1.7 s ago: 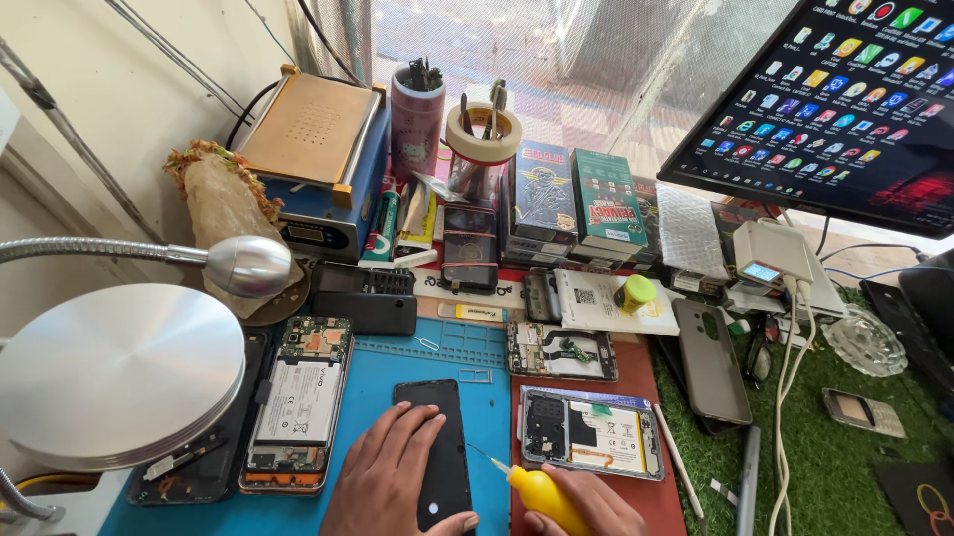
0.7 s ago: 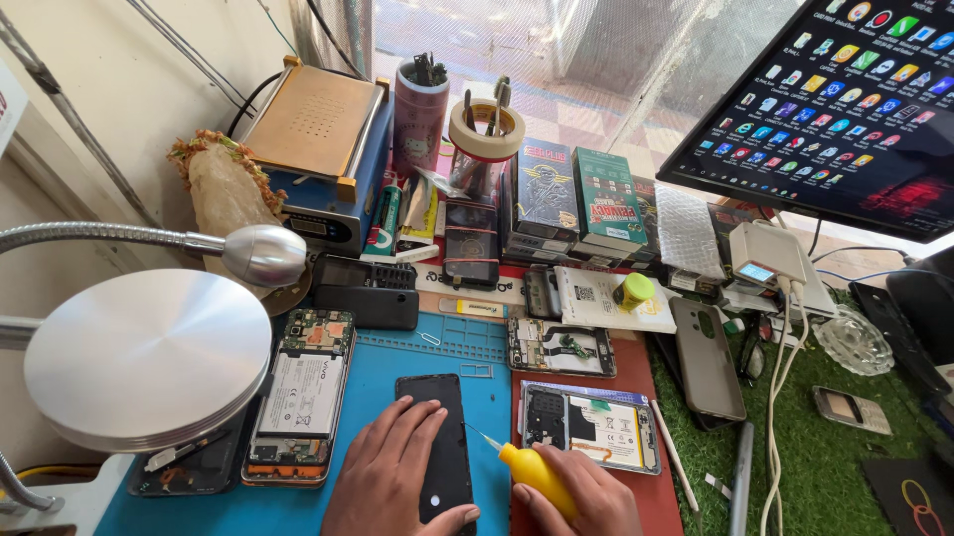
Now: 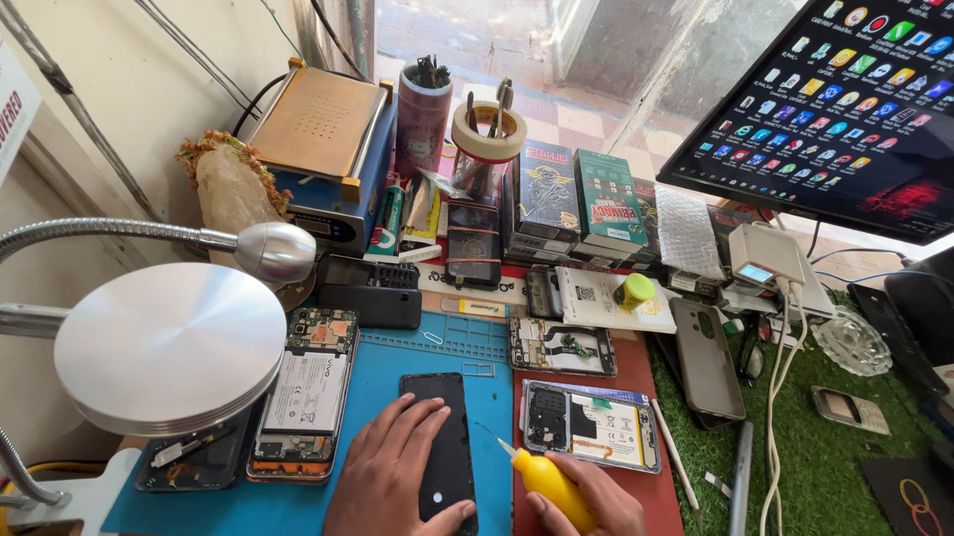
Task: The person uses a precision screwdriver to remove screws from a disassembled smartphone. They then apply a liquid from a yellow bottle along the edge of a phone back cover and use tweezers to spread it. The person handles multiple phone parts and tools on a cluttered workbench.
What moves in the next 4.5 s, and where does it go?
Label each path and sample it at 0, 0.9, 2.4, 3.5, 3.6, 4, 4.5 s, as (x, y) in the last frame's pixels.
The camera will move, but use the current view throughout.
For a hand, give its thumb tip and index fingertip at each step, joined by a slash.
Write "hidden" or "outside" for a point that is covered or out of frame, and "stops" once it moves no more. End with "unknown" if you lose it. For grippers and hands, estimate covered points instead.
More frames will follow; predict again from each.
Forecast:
yellow squeeze bottle with needle tip: (550, 487) (550, 510) outside outside outside outside (658, 351)
left hand: (465, 508)/(444, 404) (461, 502)/(438, 401) (465, 506)/(442, 401) (465, 508)/(443, 403) (465, 508)/(443, 403) (464, 512)/(449, 408) (447, 497)/(451, 422)
right hand: (534, 493)/(552, 454) (536, 521)/(549, 472) outside/(563, 523) outside outside outside/(612, 513) (656, 355)/(678, 335)

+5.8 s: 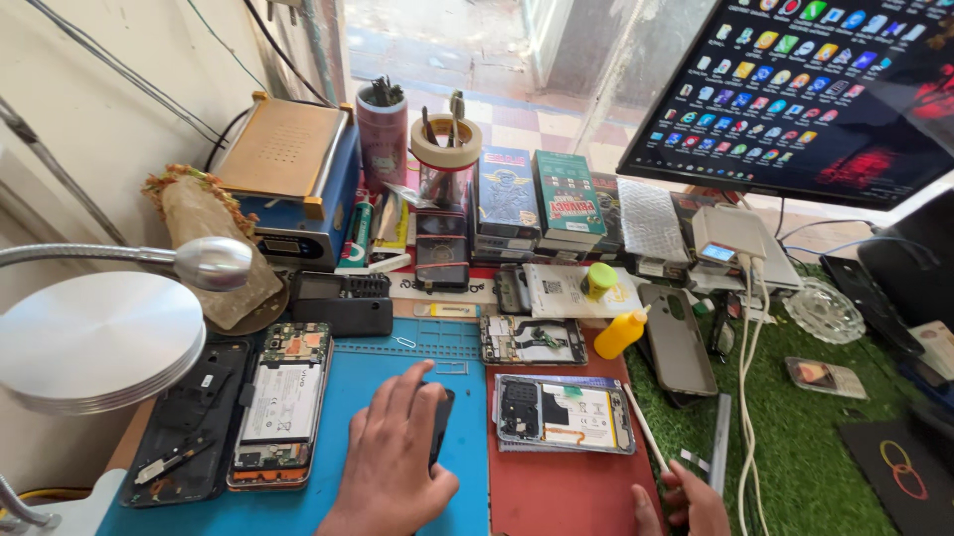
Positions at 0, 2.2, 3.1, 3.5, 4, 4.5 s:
black phone back cover: (428, 432) (408, 440) stops
double-ended metal spatula tool: hidden hidden hidden (521, 458) (537, 436) (537, 444)
left hand: (433, 470)/(440, 392) (403, 85)/(412, 86) outside/(420, 529) (401, 501)/(392, 394) (404, 473)/(408, 382) (388, 480)/(370, 403)
right hand: (642, 489)/(674, 464) (613, 467)/(615, 464) outside (492, 466)/(496, 461) (514, 436)/(517, 434) (509, 441)/(514, 440)

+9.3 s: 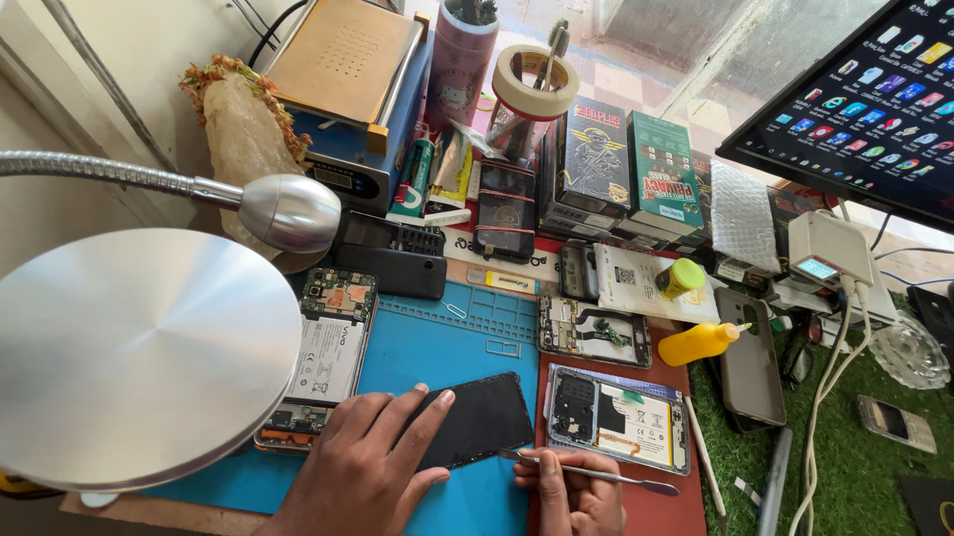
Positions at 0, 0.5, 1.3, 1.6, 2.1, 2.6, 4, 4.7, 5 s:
double-ended metal spatula tool: (589, 472) (583, 467) (581, 473) (581, 467) (579, 475) (562, 470) stops
right hand: (554, 454)/(562, 454) (550, 454)/(555, 451) (543, 458)/(552, 456) (552, 456)/(559, 454) (543, 457)/(551, 459) (531, 457)/(538, 456) (530, 454)/(536, 454) (527, 458)/(535, 458) (524, 459)/(532, 459)

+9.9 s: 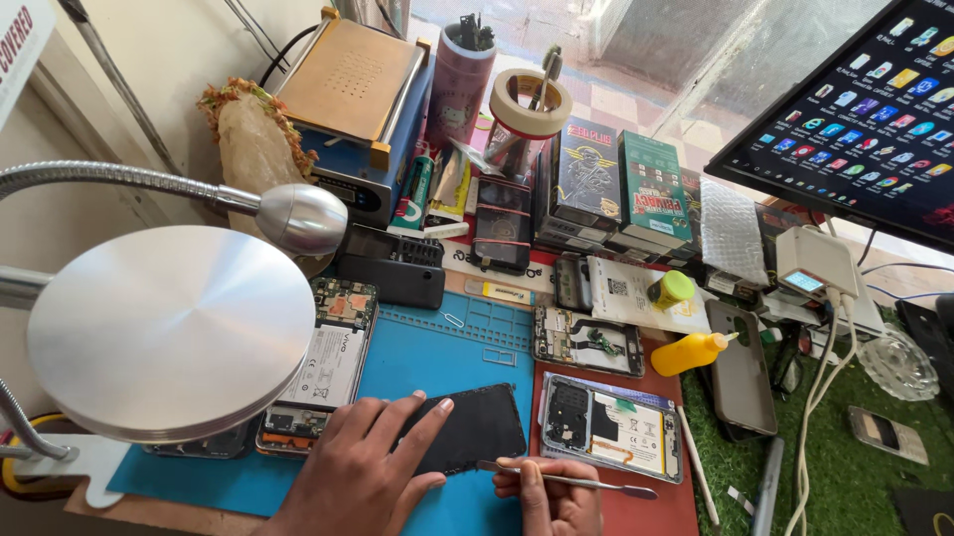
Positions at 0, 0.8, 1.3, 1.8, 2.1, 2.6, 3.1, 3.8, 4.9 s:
black phone back cover: (449, 433) (449, 433) (449, 433) (469, 415) (470, 415) (445, 422) (454, 408) stops
double-ended metal spatula tool: (566, 479) (540, 479) (588, 489) (591, 490) (582, 468) (556, 445) (553, 439) (553, 437) (532, 438)
left hand: (437, 485)/(440, 408) (436, 489)/(440, 411) (435, 492)/(460, 407) (455, 465)/(492, 362) (458, 454)/(475, 361) (403, 418)/(437, 413) (427, 432)/(446, 405) stops
right hand: (534, 462)/(545, 462) (505, 466)/(512, 465) (558, 471)/(566, 472) (567, 473)/(572, 474) (562, 453)/(565, 450) (527, 432)/(534, 430) (519, 429)/(528, 428) (525, 427)/(529, 429) (502, 434)/(510, 432)

